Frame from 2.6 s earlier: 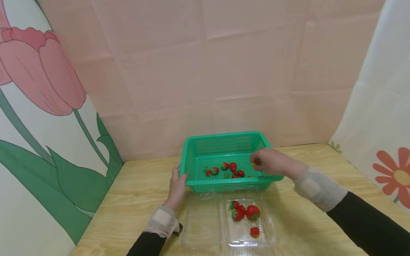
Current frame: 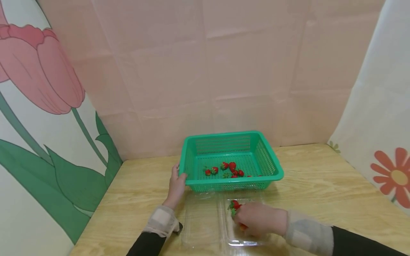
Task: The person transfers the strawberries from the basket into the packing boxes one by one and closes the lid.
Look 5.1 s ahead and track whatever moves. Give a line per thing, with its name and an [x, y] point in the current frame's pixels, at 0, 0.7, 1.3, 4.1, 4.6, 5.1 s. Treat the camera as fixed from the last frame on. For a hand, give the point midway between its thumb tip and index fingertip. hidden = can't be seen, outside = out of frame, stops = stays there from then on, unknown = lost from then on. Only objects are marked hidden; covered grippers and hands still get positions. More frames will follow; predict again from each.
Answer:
right hand: [257, 228] [255, 224] [255, 198] [398, 164] [400, 165] [271, 171]

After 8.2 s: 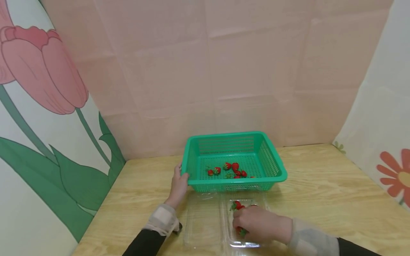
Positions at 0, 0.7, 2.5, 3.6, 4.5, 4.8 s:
red strawberry with long stem: [252, 177] [252, 177] hidden hidden [253, 173] [254, 169]
right hand: [255, 234] [255, 231] [403, 165] [407, 160] [263, 174] [263, 170]

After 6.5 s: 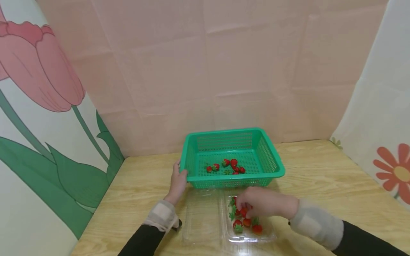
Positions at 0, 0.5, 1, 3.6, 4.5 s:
right hand: [255, 215] [254, 221] [254, 220] [402, 155] [403, 162]

